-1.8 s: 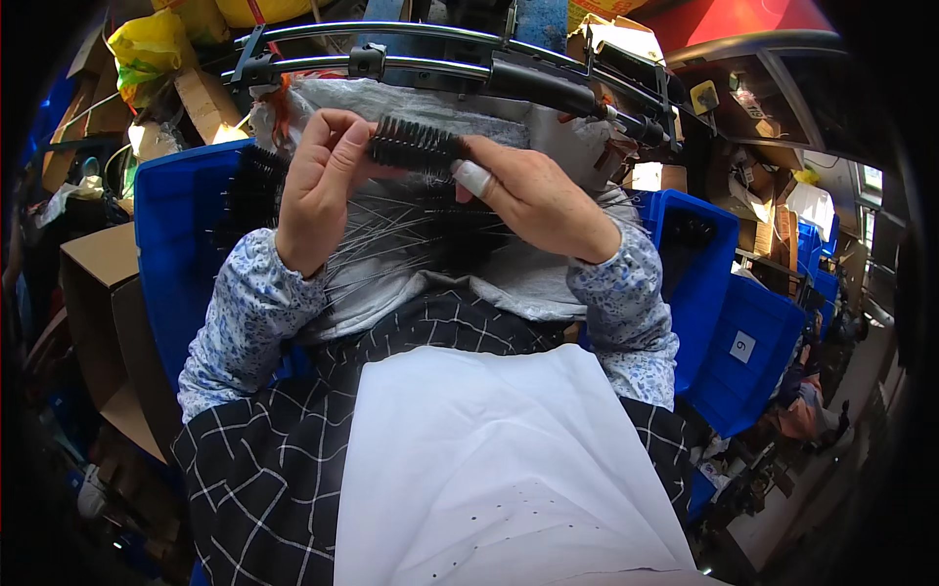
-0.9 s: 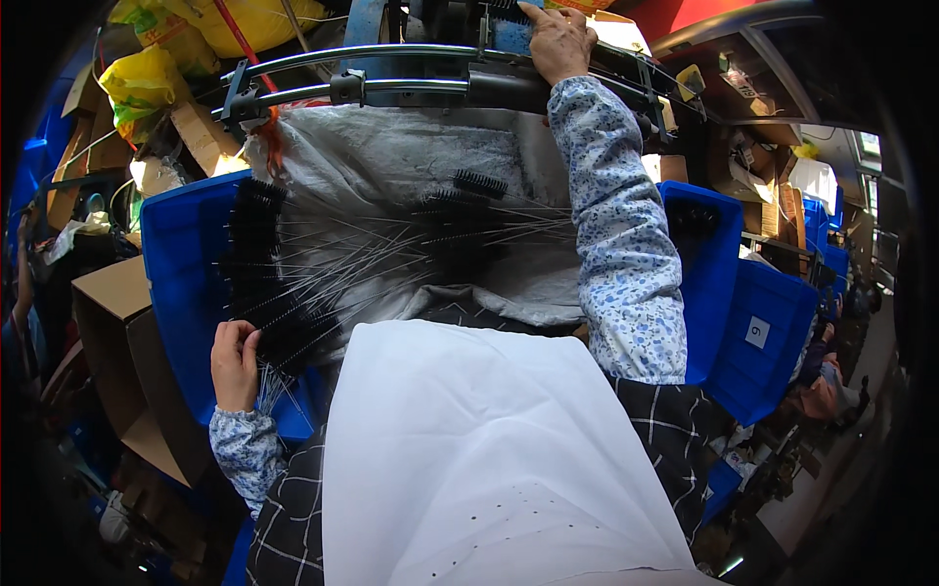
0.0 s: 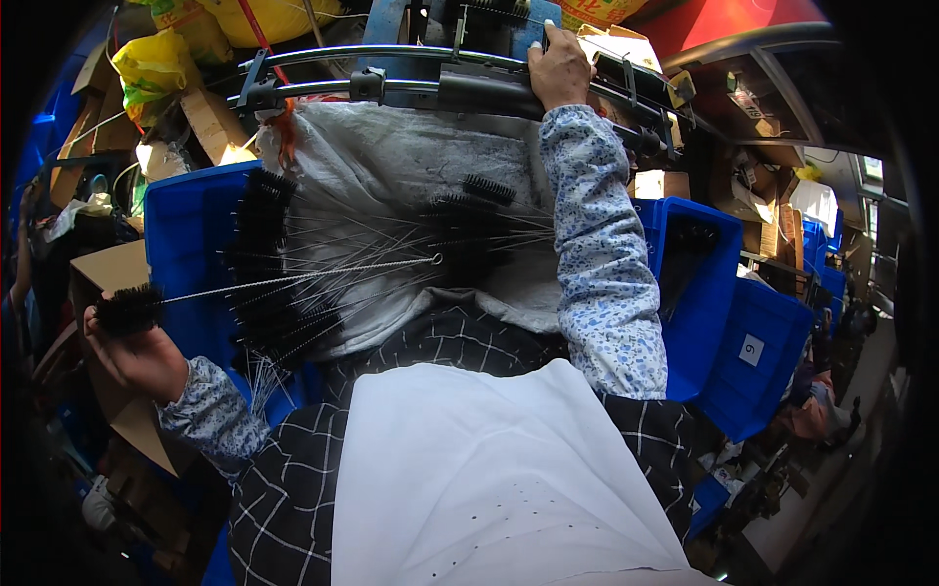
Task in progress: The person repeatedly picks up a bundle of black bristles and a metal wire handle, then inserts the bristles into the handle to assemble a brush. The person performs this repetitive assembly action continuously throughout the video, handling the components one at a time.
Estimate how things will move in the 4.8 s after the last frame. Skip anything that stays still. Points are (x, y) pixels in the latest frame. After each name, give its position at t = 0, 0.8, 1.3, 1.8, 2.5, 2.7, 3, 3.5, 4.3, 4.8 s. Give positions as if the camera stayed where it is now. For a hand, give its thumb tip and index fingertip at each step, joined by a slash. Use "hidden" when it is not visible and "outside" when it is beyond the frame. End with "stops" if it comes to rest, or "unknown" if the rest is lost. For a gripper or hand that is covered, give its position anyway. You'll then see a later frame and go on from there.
black bristle wire brush: (514, 12) (548, 20) (539, 148) hidden hidden hidden hidden hidden hidden hidden
black bristle wire brush: (153, 305) (184, 256) (330, 190) (550, 38) (537, 30) (541, 24) (552, 24) (518, 15) (519, 12) (542, 17)
black bristle wire brush: hidden hidden hidden hidden (183, 301) (146, 310) (174, 303) (171, 300) (175, 296) (183, 274)
black sliding machine carriage: (487, 92) (530, 92) (536, 99) (536, 99) (536, 99) (536, 99) (537, 99) (498, 89) (495, 89) (529, 94)
left hand: (98, 332)/(94, 305) (126, 281)/(116, 258) (234, 174)/(248, 154) (224, 284)/(217, 279) (131, 321)/(134, 307) (98, 346)/(95, 326) (111, 328)/(109, 303) (109, 328)/(105, 304) (115, 324)/(109, 299) (117, 303)/(110, 279)
right hand: (537, 42)/(552, 24) (570, 43)/(579, 34) (609, 147)/(599, 130) (559, 47)/(564, 34) (555, 39)/(553, 31) (567, 32)/(557, 19) (575, 47)/(596, 28) (544, 41)/(560, 22) (541, 39)/(555, 21) (568, 46)/(578, 29)

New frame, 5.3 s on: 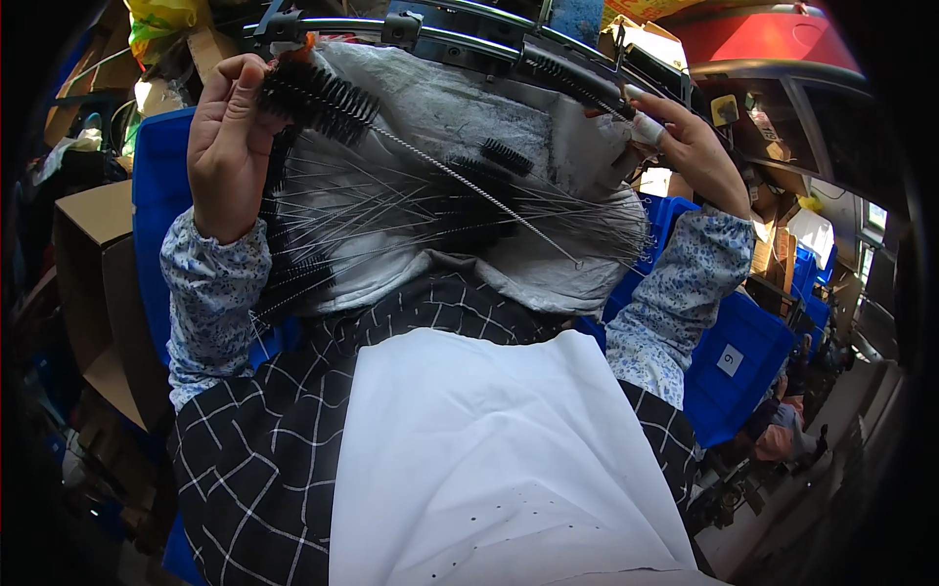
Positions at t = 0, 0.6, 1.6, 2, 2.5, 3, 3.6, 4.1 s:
black bristle wire brush: (349, 114) (583, 10) outside outside outside (623, 16) hidden hidden
black bristle wire brush: hidden hidden hidden (241, 239) (204, 229) (214, 159) (586, 24) (579, 9)
pile of black wire brushes: (293, 234) (265, 185) (251, 173) (255, 195) stops
black sliding machine carriage: (569, 79) (569, 79) (557, 69) (518, 51) (518, 52) (581, 78) stops
left hand: (240, 75)/(267, 56) (373, 261)/(375, 170) (333, 220)/(357, 160) (184, 248)/(181, 230) (141, 232)/(150, 228) (119, 171)/(135, 146) (232, 212)/(232, 202) (240, 249)/(235, 245)
right hand: (645, 122)/(635, 97) (597, 26)/(600, 13) (599, 34)/(617, 19) (566, 16)/(585, 1) (566, 18)/(584, 1) (663, 46)/(660, 37) (598, 38)/(600, 28) (602, 22)/(601, 11)

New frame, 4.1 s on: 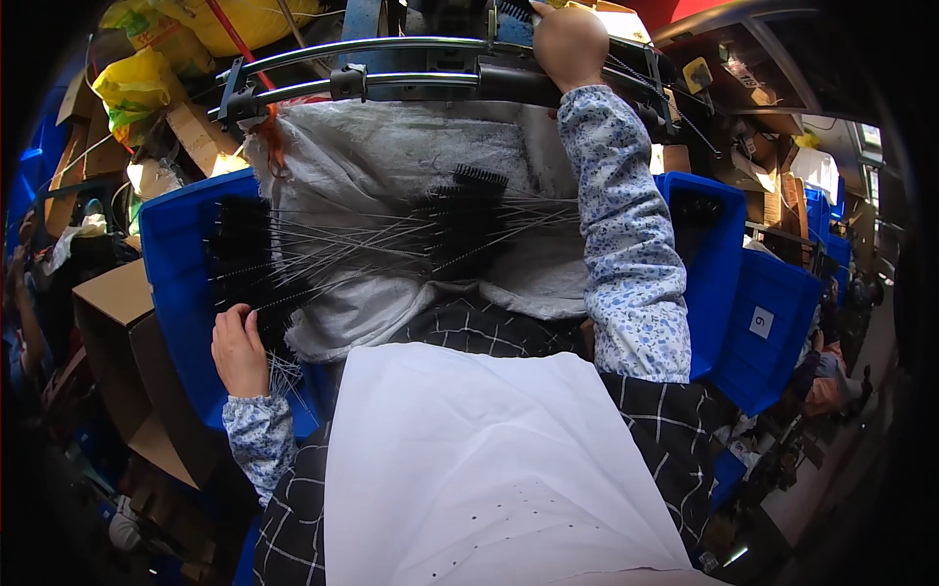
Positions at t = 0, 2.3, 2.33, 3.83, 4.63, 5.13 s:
black bristle wire brush: (516, 13) (576, 20) (573, 37) hidden hidden hidden
black bristle wire brush: hidden (301, 214) (319, 211) (533, 5) stops
black bristle wire brush: hidden hidden hidden (175, 357) (198, 326) (204, 295)
black sliding machine carriage: (522, 82) (522, 82) (522, 82) (524, 82) (429, 75) (530, 78)
left hand: (252, 314)/(247, 310) (209, 219)/(215, 197) (230, 211)/(237, 191) (123, 390)/(124, 368) (133, 350)/(127, 323) (138, 320)/(131, 304)
right hand: (542, 20)/(538, 9) (636, 54)/(632, 46) (632, 70)/(626, 59) (565, 27)/(577, 6) (491, 12)/outside (565, 21)/(574, 7)

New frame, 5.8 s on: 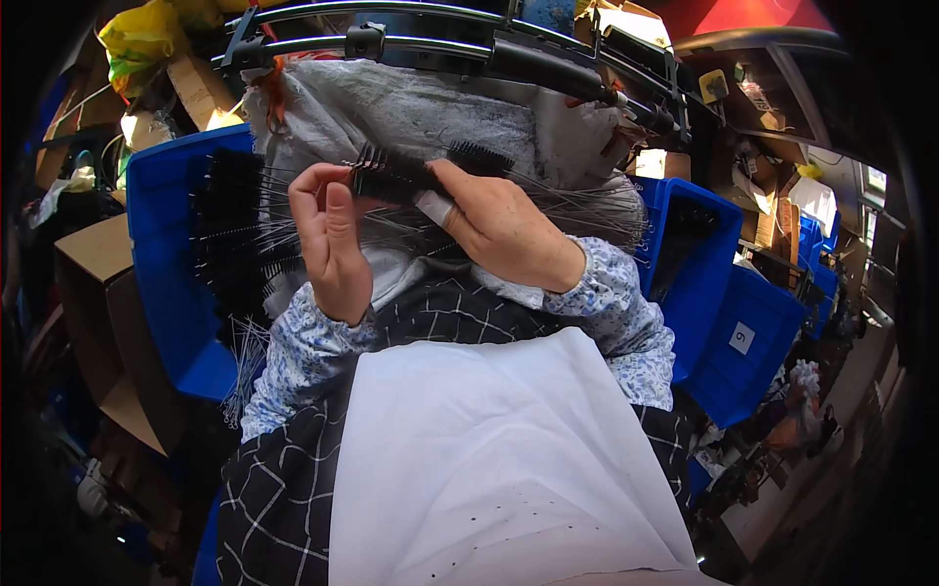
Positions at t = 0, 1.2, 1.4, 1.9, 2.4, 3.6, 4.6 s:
black bristle wire brush: (402, 176) outside outside hidden hidden hidden hidden
black bristle wire brush: hidden (180, 296) (131, 321) (182, 276) (184, 231) outside outside
black sliding machine carriage: (543, 67) (535, 65) (508, 55) (444, 43) (543, 63) (536, 65) (506, 56)
left hand: (325, 193)/(338, 176) (123, 320)/(127, 304) (87, 335)/(72, 323) (112, 294)/(101, 275) (106, 258)/(108, 234) (207, 278)/(212, 291) (50, 389)/(48, 360)
right hand: (444, 187)/(443, 156) (585, 23)/(604, 4) (563, 12)/outside outside (598, 9)/(602, 5) (564, 1)/outside (565, 11)/outside

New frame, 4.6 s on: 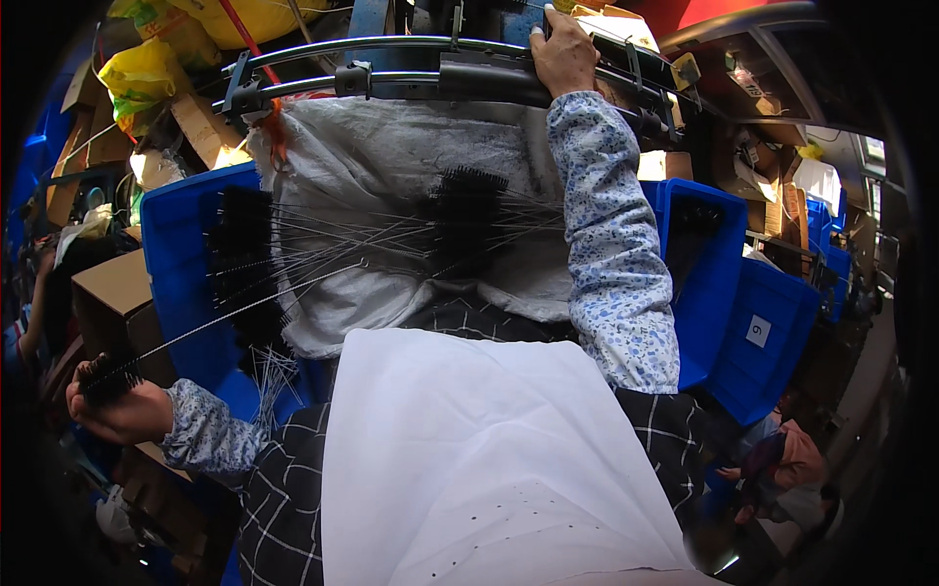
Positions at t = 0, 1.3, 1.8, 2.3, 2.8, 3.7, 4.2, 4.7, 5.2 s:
black bristle wire brush: (511, 6) (537, 11) hidden hidden hidden hidden hidden hidden hidden
black bristle wire brush: (126, 368) (174, 265) (375, 215) (531, 16) (529, 16) (514, 2) outside (538, 5) (543, 92)
black bristle wire brush: hidden hidden hidden hidden hidden (149, 354) (162, 330) (182, 281) (302, 197)
black sliding machine carriage: (490, 79) (501, 82) (524, 89) (524, 89) (524, 89) (500, 82) (430, 78) (523, 90) (523, 90)
left hand: (80, 400)/(78, 376) (142, 258)/(121, 258) (298, 212)/(314, 198) (206, 296)/(208, 298) (226, 314)/(233, 323) (107, 369)/(100, 368) (104, 360)/(104, 341) (114, 316)/(113, 301) (218, 199)/(232, 186)
right hand: (538, 29)/(553, 6) (584, 26)/(584, 24) (409, 238)/(402, 213) (546, 29)/(548, 14) (547, 29)/(545, 12) (544, 31)/(559, 11) (485, 20)/outside (567, 28)/(575, 14) (604, 122)/(592, 101)

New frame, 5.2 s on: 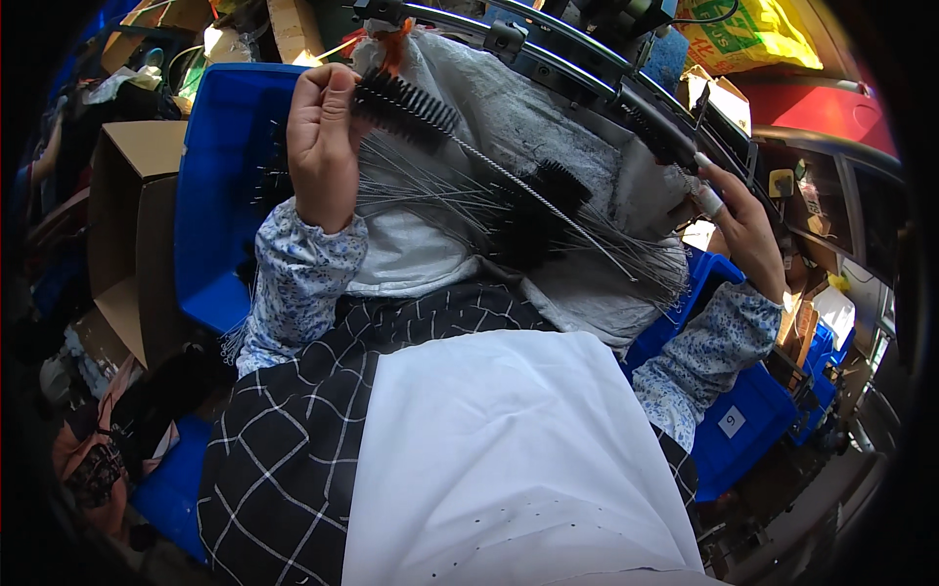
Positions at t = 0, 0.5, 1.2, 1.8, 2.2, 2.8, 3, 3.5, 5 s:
black bristle wire brush: (430, 122) (682, 81) (671, 47) (664, 42) (637, 20) (673, 49) (680, 55) hidden hidden
black bristle wire brush: hidden (301, 176) (287, 175) (159, 153) (127, 209) (189, 148) (249, 100) (532, 139) (657, 36)
black sliding machine carriage: (656, 132) (656, 132) (656, 132) (634, 106) (601, 84) (642, 115) (649, 120) (649, 120) (604, 97)
left hand: (338, 82)/(357, 77) (252, 152)/(248, 151) (235, 163)/(239, 168) (74, 185)/(85, 154) (68, 232)/(72, 202) (122, 159)/(120, 139) (163, 107)/(159, 84) (470, 106)/(486, 102) (138, 162)/(149, 146)
right hand: (705, 183)/(700, 160) (687, 95)/(690, 84) (686, 67)/(685, 45) (675, 78)/(694, 65) (651, 54)/(667, 41) (691, 83)/(704, 74) (714, 88)/(717, 84) (562, 169)/(555, 145) (673, 75)/(693, 61)

